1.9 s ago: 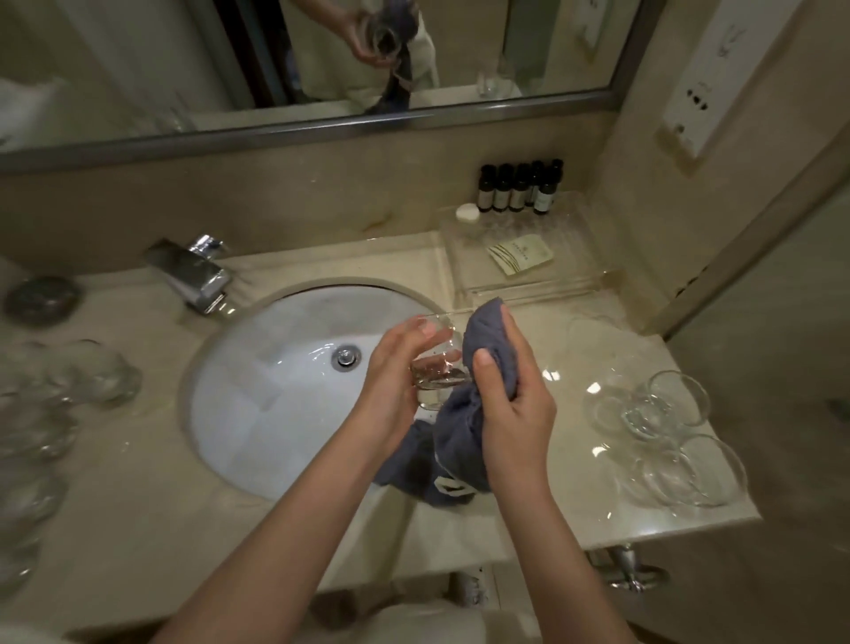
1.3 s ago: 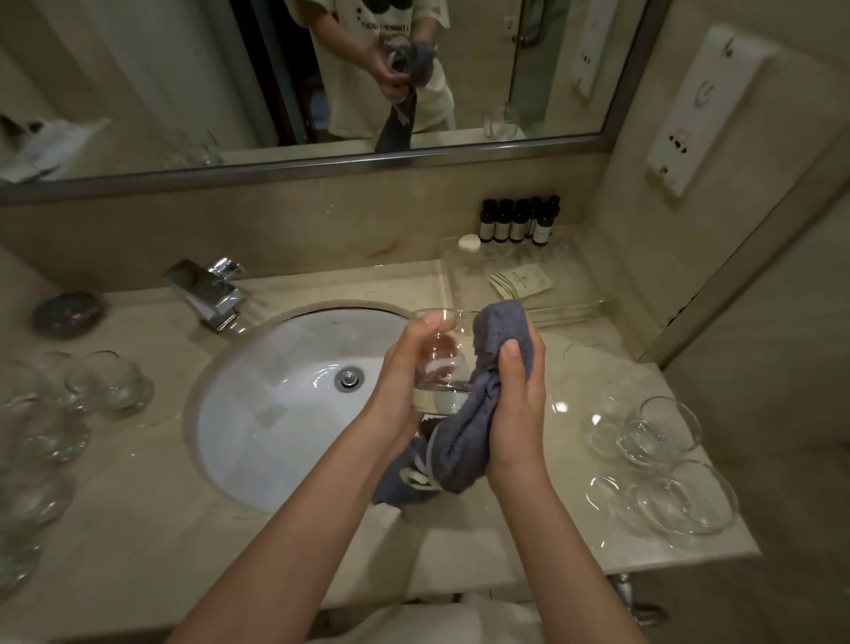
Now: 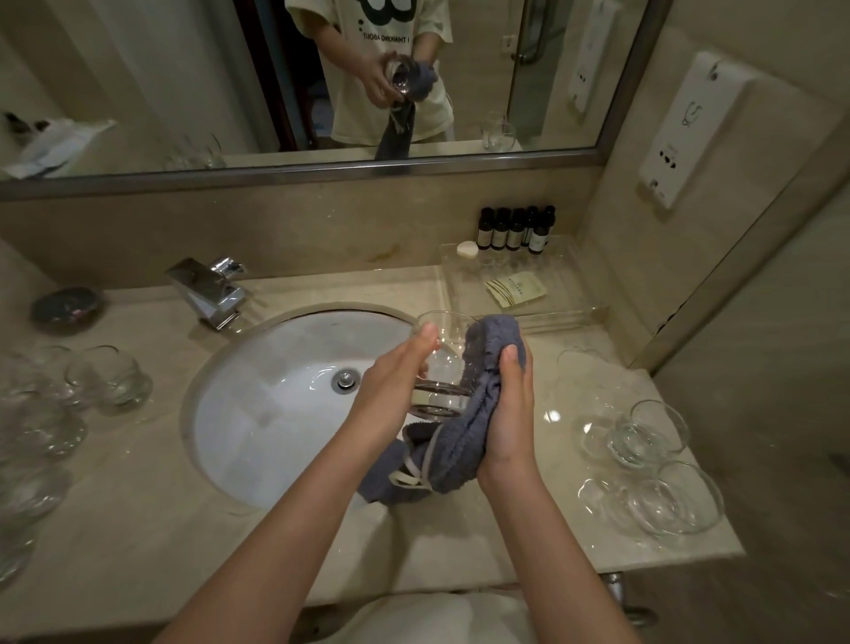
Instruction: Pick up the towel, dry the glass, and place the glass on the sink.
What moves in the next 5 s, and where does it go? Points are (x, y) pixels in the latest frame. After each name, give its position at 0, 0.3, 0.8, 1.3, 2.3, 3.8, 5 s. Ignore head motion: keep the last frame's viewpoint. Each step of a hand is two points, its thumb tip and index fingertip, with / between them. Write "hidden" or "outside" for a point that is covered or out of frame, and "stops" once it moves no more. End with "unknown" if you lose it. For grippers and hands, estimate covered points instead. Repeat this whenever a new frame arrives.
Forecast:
blue-gray towel: (458, 425) (453, 422) (456, 420) (459, 419) (428, 439) (402, 450) (141, 480)
clear glass tumbler: (440, 368) (434, 358) (434, 361) (436, 375) (381, 361) (410, 354) (140, 397)
left hand: (443, 315)/(450, 343) (472, 341)/(422, 322) (456, 326)/(422, 312) (454, 325)/(448, 343) (370, 296)/(362, 326) (416, 305)/(406, 322) (104, 338)/(150, 361)
right hand: (496, 341)/(493, 322) (493, 341)/(499, 311) (498, 329)/(494, 314) (503, 333)/(493, 320) (392, 401)/(406, 341) (377, 406)/(378, 344) (99, 405)/(93, 387)

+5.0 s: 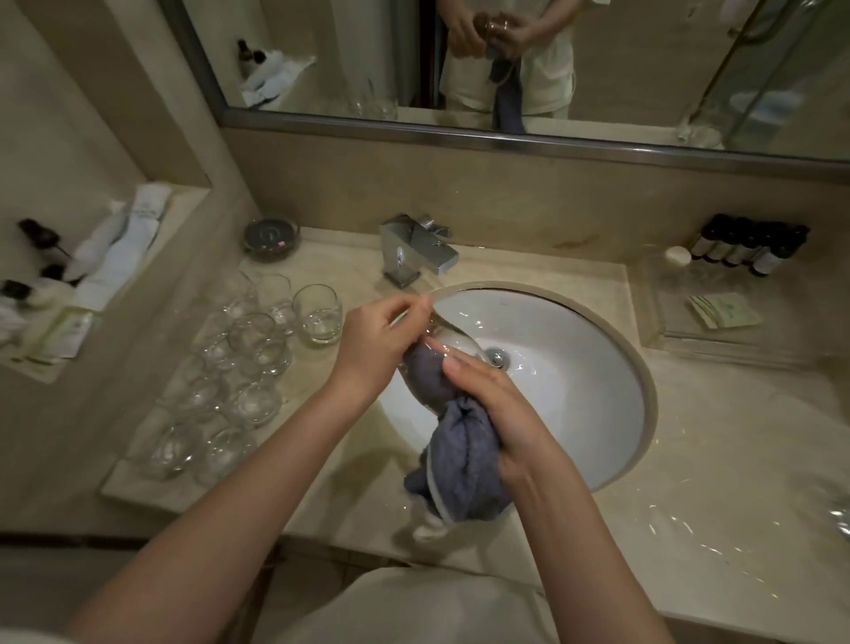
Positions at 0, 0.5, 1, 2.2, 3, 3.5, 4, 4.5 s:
blue-gray towel: (460, 445) (398, 447) (376, 446) (360, 461) (364, 455) (384, 432) (394, 436) (400, 432)
clear glass tumbler: (438, 359) (386, 359) (379, 358) (344, 384) (305, 404) (287, 363) (297, 355) (305, 355)
left hand: (428, 297)/(438, 323) (387, 309)/(386, 334) (388, 307)/(382, 327) (351, 343)/(353, 354) (315, 412)/(341, 385) (295, 382)/(304, 333) (317, 379)/(294, 323) (326, 377)/(303, 323)
right hand: (428, 363)/(410, 342) (369, 374)/(358, 348) (342, 382)/(345, 349) (336, 389)/(324, 398) (333, 386)/(330, 396) (410, 366)/(372, 390) (416, 371)/(379, 386) (414, 373)/(385, 385)

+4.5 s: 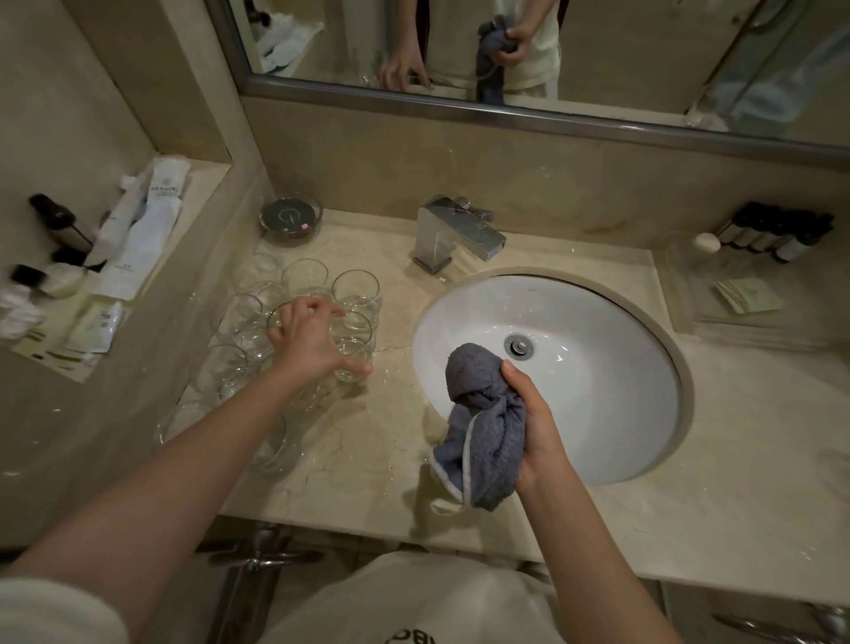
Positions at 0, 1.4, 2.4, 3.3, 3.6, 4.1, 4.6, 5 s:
blue-gray towel: (481, 425) (639, 478) (816, 541) (805, 499) (829, 453) outside outside (842, 465)
left hand: (374, 367)/(343, 311) (613, 383)/(595, 342) outside outside/(823, 315) outside/(787, 317) outside/(821, 371) outside/(799, 368) outside/(838, 386)
right hand: (493, 363)/(459, 376) (705, 429)/(666, 427) outside/(835, 487) outside/(789, 436) outside outside outside outside

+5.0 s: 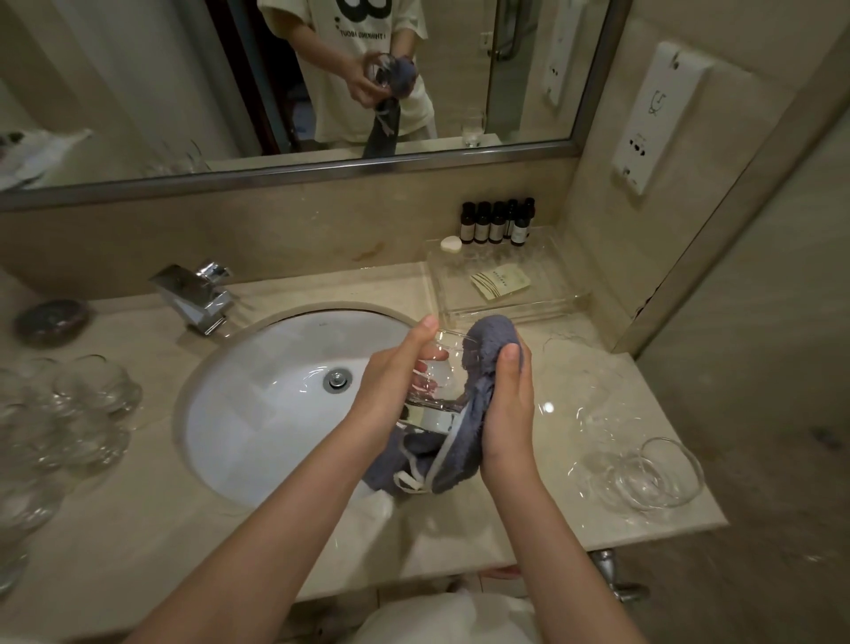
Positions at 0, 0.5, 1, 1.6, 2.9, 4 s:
blue-gray towel: (460, 425) (465, 425) (463, 425) (462, 421) (461, 420) (427, 443)
clear glass tumbler: (434, 381) (442, 389) (446, 381) (439, 375) (424, 369) (403, 360)
left hand: (436, 311)/(451, 353) (483, 357)/(460, 364) (461, 326)/(441, 355) (432, 326)/(438, 357) (431, 336)/(422, 348) (440, 327)/(425, 336)
right hand: (504, 338)/(488, 329) (508, 339)/(483, 333) (513, 343)/(491, 332) (512, 342)/(493, 333) (491, 332)/(489, 326) (380, 411)/(388, 362)

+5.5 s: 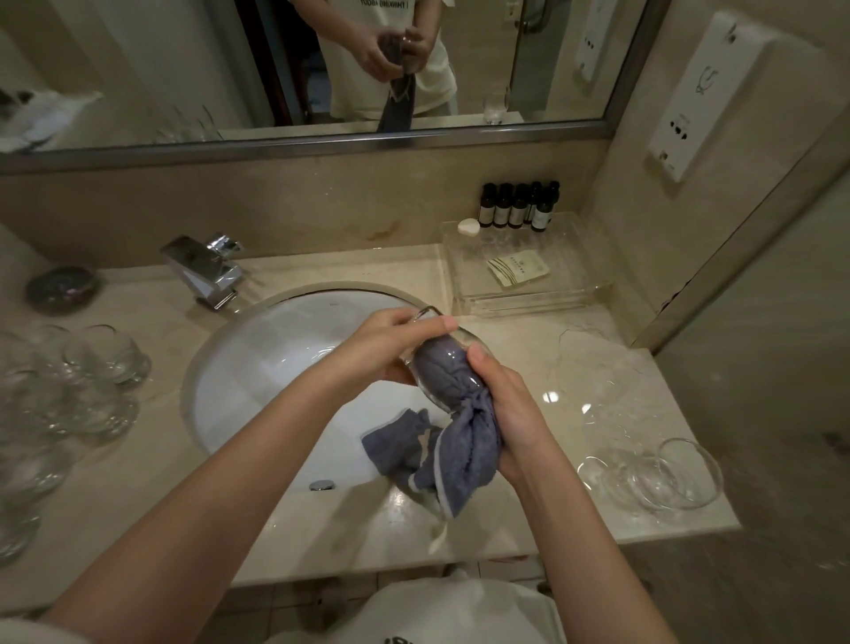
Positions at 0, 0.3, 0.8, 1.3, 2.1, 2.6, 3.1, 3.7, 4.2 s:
blue-gray towel: (454, 432) (437, 429) (354, 439) (227, 471) (165, 458) (152, 472) (150, 478) (150, 479) (170, 482)
clear glass tumbler: (445, 359) (433, 351) (329, 368) (194, 415) (63, 431) (28, 450) (67, 449) (82, 453) (76, 457)
left hand: (467, 325)/(449, 337) (456, 329)/(434, 338) (322, 342)/(329, 352) (193, 383)/(206, 395) (1, 461)/(96, 396) (17, 481)/(36, 403) (84, 481)/(51, 413) (99, 486)/(63, 419) (99, 496)/(47, 406)
right hand: (458, 343)/(431, 351) (437, 338)/(408, 347) (339, 343)/(312, 366) (193, 386)/(175, 390) (174, 378)/(112, 420) (165, 394)/(107, 433) (163, 400)/(107, 440) (170, 401)/(106, 440) (192, 406)/(132, 446)

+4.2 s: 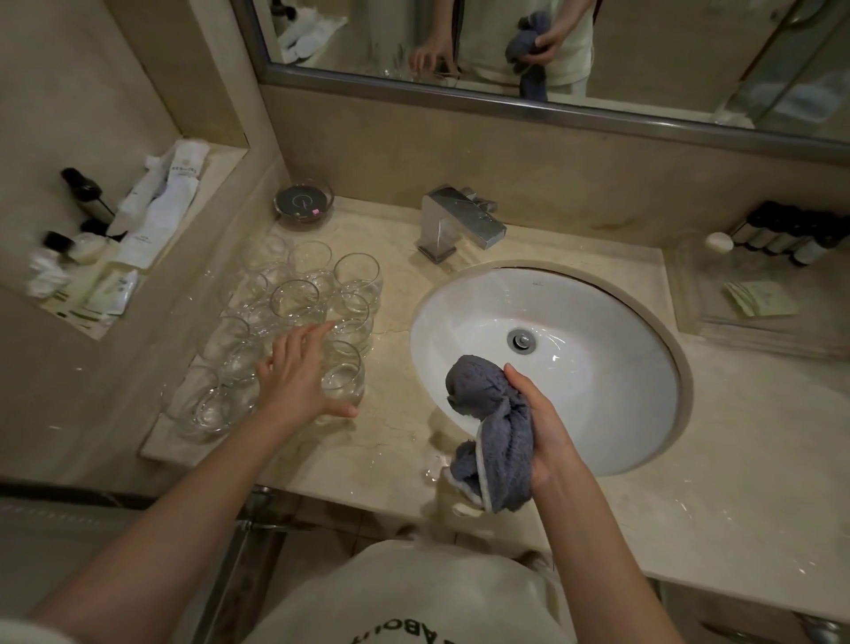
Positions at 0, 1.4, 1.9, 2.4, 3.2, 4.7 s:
blue-gray towel: (493, 433) (749, 477) (742, 488) (734, 500) (717, 440) (643, 405)
clear glass tumbler: outside outside outside (840, 397) (643, 381) (587, 369)
left hand: (362, 414)/(326, 320) outside outside outside (722, 372)/(668, 336) (591, 314)/(621, 364)
right hand: (501, 365)/(475, 392) (757, 507)/(770, 507) unknown

